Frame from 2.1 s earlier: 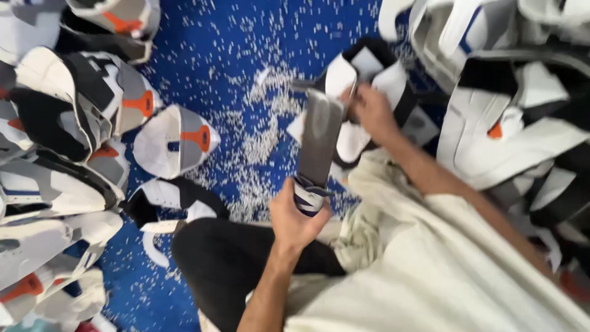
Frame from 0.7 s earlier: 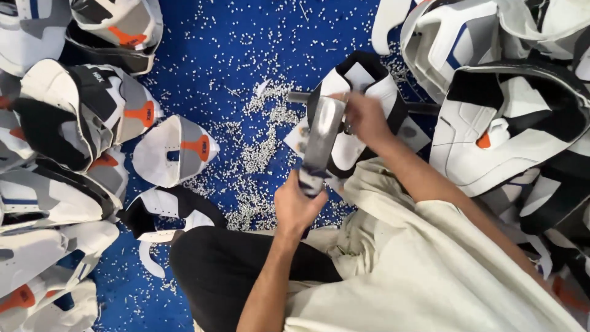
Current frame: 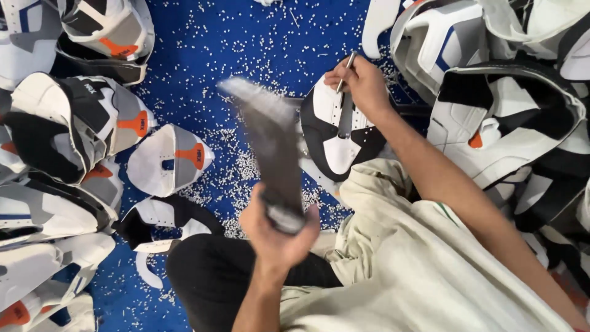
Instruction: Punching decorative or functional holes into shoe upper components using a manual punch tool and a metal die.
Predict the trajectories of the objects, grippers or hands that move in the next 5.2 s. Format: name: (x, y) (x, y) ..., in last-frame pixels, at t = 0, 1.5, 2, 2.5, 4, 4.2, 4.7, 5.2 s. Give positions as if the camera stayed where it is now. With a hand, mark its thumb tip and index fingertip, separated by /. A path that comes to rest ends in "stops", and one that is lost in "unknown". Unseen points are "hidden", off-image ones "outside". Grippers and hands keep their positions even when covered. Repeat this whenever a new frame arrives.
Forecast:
flat metal striking bar with cloth-wrapped handle: (274, 161) (286, 265) (286, 265) (286, 265) (301, 243) (323, 168) (316, 210) (326, 182)
slim metal hole punch: (346, 72) (501, 127) hidden hidden (351, 131) (355, 121) (354, 129) (357, 112)
black and white shoe upper: (341, 127) hidden outside outside hidden hidden hidden hidden
black and white shoe upper: (498, 120) (491, 110) (337, 130) (348, 120) (347, 119) (350, 115) (346, 122) (347, 116)
left hand: (314, 196)/(291, 185) (311, 181)/(305, 161) (309, 121)/(310, 99) (333, 169)/(342, 156) (333, 219)/(314, 206) (330, 217)/(312, 198) (331, 207)/(312, 199) (335, 210)/(315, 187)
right hand: (341, 67)/(338, 72) (468, 121)/(452, 111) (354, 135)/(356, 94) (380, 176)/(357, 143) (346, 132)/(337, 124) (350, 126)/(345, 122) (348, 128)/(344, 127) (353, 115)/(351, 117)

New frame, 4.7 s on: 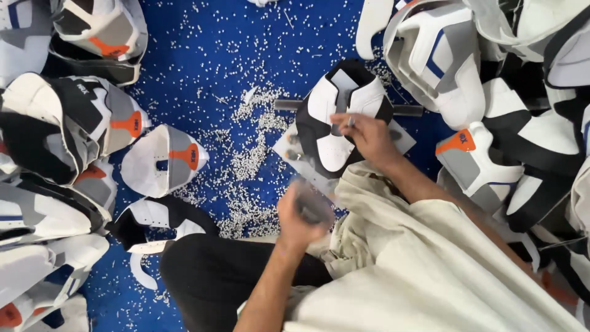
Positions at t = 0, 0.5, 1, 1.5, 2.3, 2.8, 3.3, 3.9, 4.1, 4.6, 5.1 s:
flat metal striking bar with cloth-wrapped handle: (312, 205) (322, 176) (333, 147) (333, 146) (295, 154) (251, 301) (264, 268) (311, 148) (306, 165) (290, 173) (239, 265)
slim metal hole punch: (350, 124) (354, 106) hidden hidden (371, 67) (328, 105) (333, 101) (335, 89) (336, 86) (337, 76) (336, 68)
black and white shoe upper: (343, 116) (344, 110) (342, 106) (341, 102) (344, 113) (344, 107) (344, 109) (344, 107) (345, 111) (340, 111) (338, 113)
left hand: (327, 201)/(308, 193) (331, 204)/(311, 181) (333, 191)/(312, 171) (330, 188)/(308, 172) (311, 195)/(293, 185) (305, 242)/(281, 232) (309, 217)/(285, 209) (313, 191)/(296, 183) (319, 200)/(296, 190) (315, 197)/(291, 178) (313, 209)/(282, 195)
right hand: (344, 122)/(341, 121) (350, 108)/(347, 111) (352, 105)/(344, 98) (352, 95)/(346, 93) (376, 49)/(365, 56) (325, 114)/(321, 118) (326, 100)/(321, 102) (329, 115)/(322, 105) (331, 87)/(328, 88) (332, 74)/(330, 75) (331, 66)/(331, 70)

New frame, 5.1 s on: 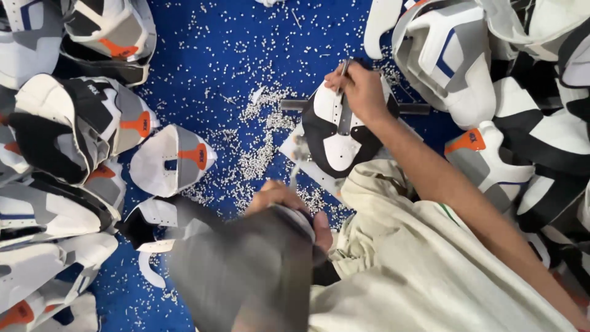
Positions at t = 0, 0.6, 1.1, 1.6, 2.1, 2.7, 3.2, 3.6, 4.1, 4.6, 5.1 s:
flat metal striking bar with cloth-wrapped handle: (254, 267) (303, 243) (303, 243) (303, 243) (303, 243) (303, 243) (303, 243) (303, 243) (303, 243) (303, 237) (307, 300)
slim metal hole punch: (342, 76) (478, 76) (499, 105) hidden hidden hidden hidden hidden (415, 104) (372, 117) (368, 132)
black and white shoe upper: (345, 120) (95, 31) stops
white and grey shoe upper with blue stripes: (444, 59) (444, 59) (429, 124) (340, 141) (345, 122) (346, 117) (358, 118) stops
left hand: (322, 214)/(292, 200) (293, 185)/(267, 163) (310, 151)/(278, 124) (319, 129)/(318, 108) (331, 179)/(343, 156) (340, 179)/(342, 164) (327, 142)/(305, 114) (330, 146)/(316, 101) (317, 161)/(293, 125) (306, 249)/(288, 226) (342, 231)/(314, 218)
right hand: (337, 73)/(337, 77) (464, 78)/(471, 57) (467, 104)/(460, 113) (374, 141)/(396, 85) (381, 167)/(362, 140) (389, 145)/(377, 129) (428, 139)/(420, 125) (431, 127)/(423, 105) (409, 107)/(405, 98) (365, 123)/(365, 122) (363, 136)/(353, 126)

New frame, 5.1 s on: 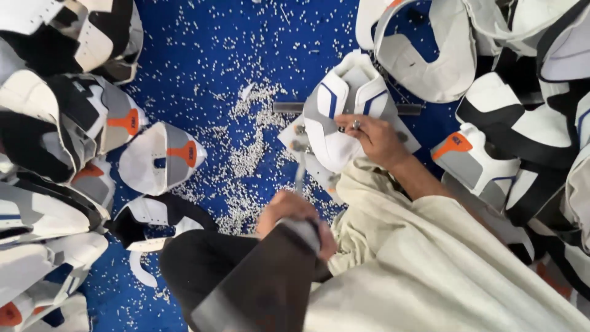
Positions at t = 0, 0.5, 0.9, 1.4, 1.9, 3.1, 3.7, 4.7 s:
flat metal striking bar with cloth-wrapped handle: (267, 277) (323, 165) (336, 155) (336, 149) (331, 152) (316, 152) (251, 297) (313, 157)
slim metal hole punch: (356, 125) (362, 104) (363, 101) (364, 98) (366, 95) (378, 77) (333, 108) (345, 94)
left hand: (327, 222)/(299, 209) (327, 213)/(306, 203) (334, 203)/(316, 190) (332, 198)/(312, 180) (333, 197)/(313, 182) (322, 197)/(308, 182) (312, 259)/(280, 247) (319, 204)/(300, 191)
right hand: (350, 130)/(341, 119) (357, 108)/(354, 111) (357, 126)/(346, 118) (362, 115)/(348, 107) (362, 102)/(353, 95) (376, 69)/(370, 71) (330, 113)/(327, 118) (339, 95)/(337, 100)

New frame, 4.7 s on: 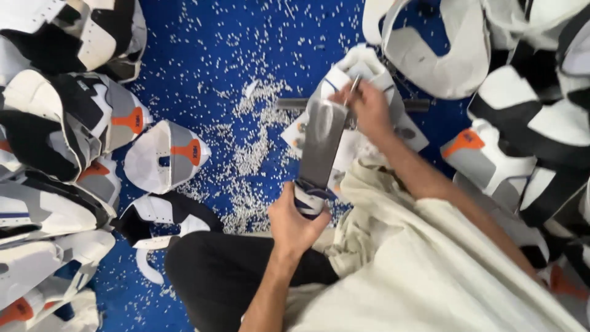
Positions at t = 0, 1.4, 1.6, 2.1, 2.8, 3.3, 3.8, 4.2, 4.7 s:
flat metal striking bar with cloth-wrapped handle: (319, 157) (315, 148) (294, 168) (296, 208) (290, 233) stops
slim metal hole punch: (352, 90) (350, 80) (352, 63) (418, 57) (430, 45) (421, 144) (424, 147) (392, 140) hidden
white and grey shoe upper with blue stripes: (355, 103) (352, 107) (350, 107) (352, 109) (326, 55) (303, 13) (177, 37) (208, 80) (208, 80)
white and grey shoe upper with blue stripes: (436, 48) (436, 48) (436, 48) (436, 48) (431, 1) (367, 101) (379, 94) (327, 144) (358, 101)
left hand: (326, 204)/(306, 191) (321, 191)/(306, 179) (327, 208)/(299, 191) (304, 241)/(286, 229) (279, 68)/(270, 62) (302, 101)/(292, 59) (196, 81)/(188, 56) (304, 135)/(301, 128) (323, 126)/(340, 106)
right hand: (347, 91)/(344, 96) (344, 81)/(342, 85) (347, 59)/(344, 63) (411, 54)/(401, 54) (416, 39)/(424, 18) (402, 144)/(394, 136) (413, 134)/(410, 126) (367, 149)/(383, 129) (382, 94)/(378, 60)

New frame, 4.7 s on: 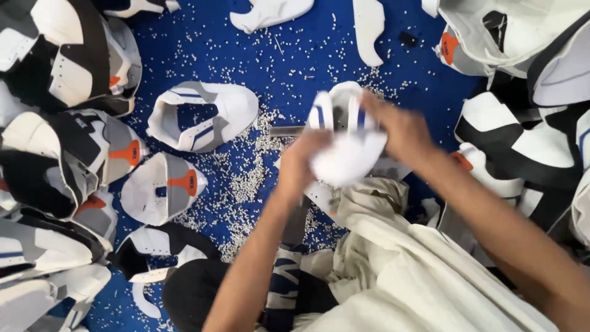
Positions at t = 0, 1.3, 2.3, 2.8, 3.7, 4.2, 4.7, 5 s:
flat metal striking bar with cloth-wrapped handle: (288, 258) (286, 253) (248, 313) (293, 221) (295, 180) (311, 175) (334, 159) (293, 191)
slim metal hole punch: hidden (349, 134) (352, 129) (352, 118) (355, 105) (364, 93) (368, 90) (371, 89)
left hand: (314, 157)/(330, 139) (300, 274)/(279, 240) (330, 263)/(297, 252) (331, 238)/(305, 224) (325, 224)/(303, 215) (329, 223)/(309, 216) (333, 205)/(312, 184) (311, 232)/(293, 222)
right hand: (369, 126)/(362, 95) (342, 140)/(341, 140) (345, 134)/(343, 136) (347, 122)/(342, 123) (349, 103)/(348, 103) (361, 86)/(358, 92) (352, 116)/(338, 110) (362, 87)/(358, 88)

